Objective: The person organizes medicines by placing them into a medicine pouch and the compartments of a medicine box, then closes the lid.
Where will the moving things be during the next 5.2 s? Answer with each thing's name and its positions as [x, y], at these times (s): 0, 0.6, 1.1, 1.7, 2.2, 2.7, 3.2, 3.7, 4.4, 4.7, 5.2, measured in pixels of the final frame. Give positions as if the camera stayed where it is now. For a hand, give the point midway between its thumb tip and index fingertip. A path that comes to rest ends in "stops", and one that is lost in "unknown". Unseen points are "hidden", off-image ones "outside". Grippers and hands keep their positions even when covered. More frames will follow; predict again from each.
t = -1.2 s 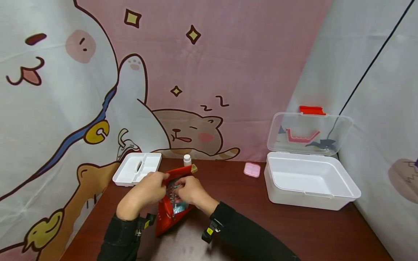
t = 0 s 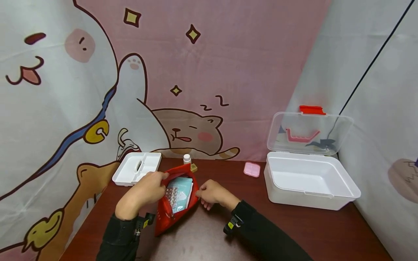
red zippered medicine pouch: [177, 198] [179, 191] [185, 183] [196, 180] [197, 180] [195, 183] [196, 183] [195, 180] [199, 175] [199, 176] [202, 178]
silver pill blister pack: [172, 196] [175, 193] [183, 186] [195, 183] [196, 183] hidden hidden hidden hidden hidden hidden
left hand: [168, 181] [173, 177] [177, 170] [189, 168] [187, 167] [178, 183] [184, 196] [188, 193] [189, 194] [191, 199] [190, 200]
right hand: [199, 200] [196, 188] [204, 180] [213, 173] [212, 171] [215, 172] [216, 173] [205, 190] [198, 205] [197, 201] [205, 196]

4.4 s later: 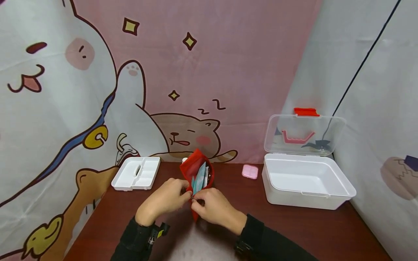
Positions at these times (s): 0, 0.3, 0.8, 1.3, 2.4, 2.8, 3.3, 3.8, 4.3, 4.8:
red zippered medicine pouch: [197, 178] [197, 178] [200, 180] [199, 182] [200, 182] [200, 182] [198, 181] [206, 185] [214, 186] [230, 172]
left hand: [188, 196] [190, 201] [189, 202] [189, 204] [187, 204] [193, 202] [182, 190] [182, 179] [193, 187] [207, 167]
right hand: [197, 207] [196, 203] [204, 198] [211, 181] [218, 156] [216, 162] [221, 168] [229, 182] [236, 183] [257, 166]

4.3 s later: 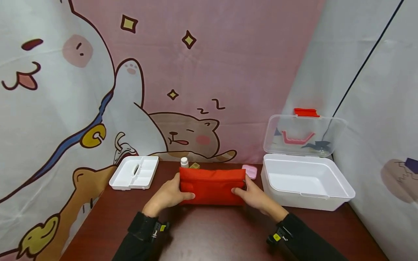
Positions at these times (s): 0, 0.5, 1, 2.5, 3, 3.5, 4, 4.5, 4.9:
red zippered medicine pouch: [212, 186] [229, 172] [271, 160] [306, 178] [307, 181] [308, 183] [299, 182] stops
left hand: [191, 187] [206, 168] [242, 157] [288, 170] unknown
right hand: [235, 183] [256, 167] [300, 152] unknown

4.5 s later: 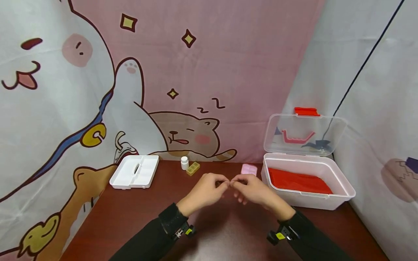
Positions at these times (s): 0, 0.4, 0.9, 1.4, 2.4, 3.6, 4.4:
white compartment tray: [135, 171] [135, 171] [135, 171] [135, 172] [134, 174] [209, 178] [219, 195]
left hand: [232, 186] [181, 189] [124, 188] [119, 191] [113, 194] [187, 198] [198, 207]
right hand: [232, 186] [194, 199] [155, 189] [149, 191] [151, 189] [233, 196] [243, 201]

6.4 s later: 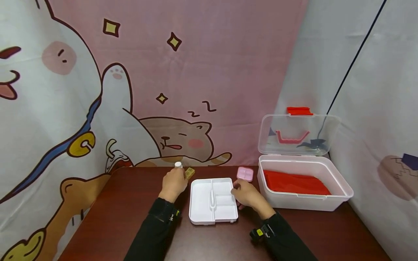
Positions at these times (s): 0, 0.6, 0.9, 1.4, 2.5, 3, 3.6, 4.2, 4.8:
yellow pill box: [189, 173] [190, 173] [197, 170] [216, 186] [227, 211] stops
left hand: [187, 178] [188, 178] [195, 175] [213, 187] [222, 211] [223, 209] [181, 161] [184, 168] [181, 172]

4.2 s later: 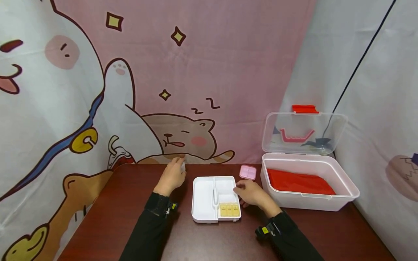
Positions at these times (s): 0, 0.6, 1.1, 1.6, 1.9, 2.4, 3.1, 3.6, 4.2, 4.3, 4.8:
small white medicine bottle: [183, 167] [181, 170] [194, 167] [209, 171] [219, 172] [226, 178] [227, 185] stops
left hand: [187, 165] [184, 169] [197, 166] [212, 171] [221, 172] [227, 178] [229, 185] [224, 177] [195, 182] [195, 184] [197, 186]

